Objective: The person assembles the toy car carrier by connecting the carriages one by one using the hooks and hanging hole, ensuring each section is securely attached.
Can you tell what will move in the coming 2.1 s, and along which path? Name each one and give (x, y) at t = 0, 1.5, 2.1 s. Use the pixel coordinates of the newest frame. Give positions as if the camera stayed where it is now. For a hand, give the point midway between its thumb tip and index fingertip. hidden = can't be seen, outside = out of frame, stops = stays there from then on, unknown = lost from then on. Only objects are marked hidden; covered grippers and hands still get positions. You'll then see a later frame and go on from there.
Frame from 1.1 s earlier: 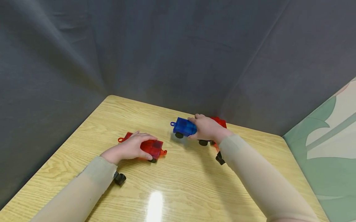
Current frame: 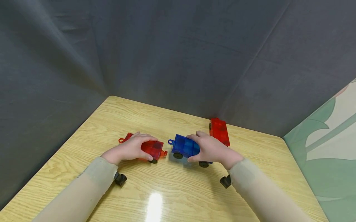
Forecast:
blue toy carriage: (192, 149) (189, 157) (188, 159)
right hand: (191, 149) (186, 157) (186, 159)

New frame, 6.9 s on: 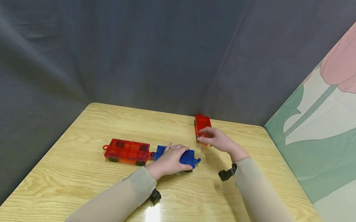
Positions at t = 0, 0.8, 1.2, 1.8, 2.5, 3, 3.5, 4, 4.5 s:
red toy carriage: (204, 128) (203, 129) (203, 129) (203, 130) (210, 131) (215, 132) (216, 136) (216, 140) (217, 145)
right hand: (202, 137) (210, 124) (208, 127) (208, 128) (217, 130) (224, 132) (225, 137) (225, 142) (226, 147)

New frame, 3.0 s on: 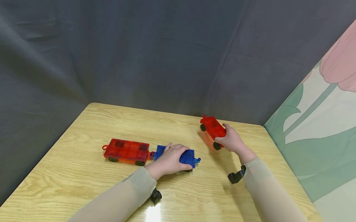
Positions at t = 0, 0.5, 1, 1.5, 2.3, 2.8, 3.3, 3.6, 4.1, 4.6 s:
red toy carriage: (215, 131) (216, 135) (215, 140) (217, 145) (222, 153) (223, 160) (224, 163) (224, 164) stops
right hand: (223, 131) (225, 136) (225, 141) (225, 146) (231, 154) (232, 161) (232, 163) (232, 165) stops

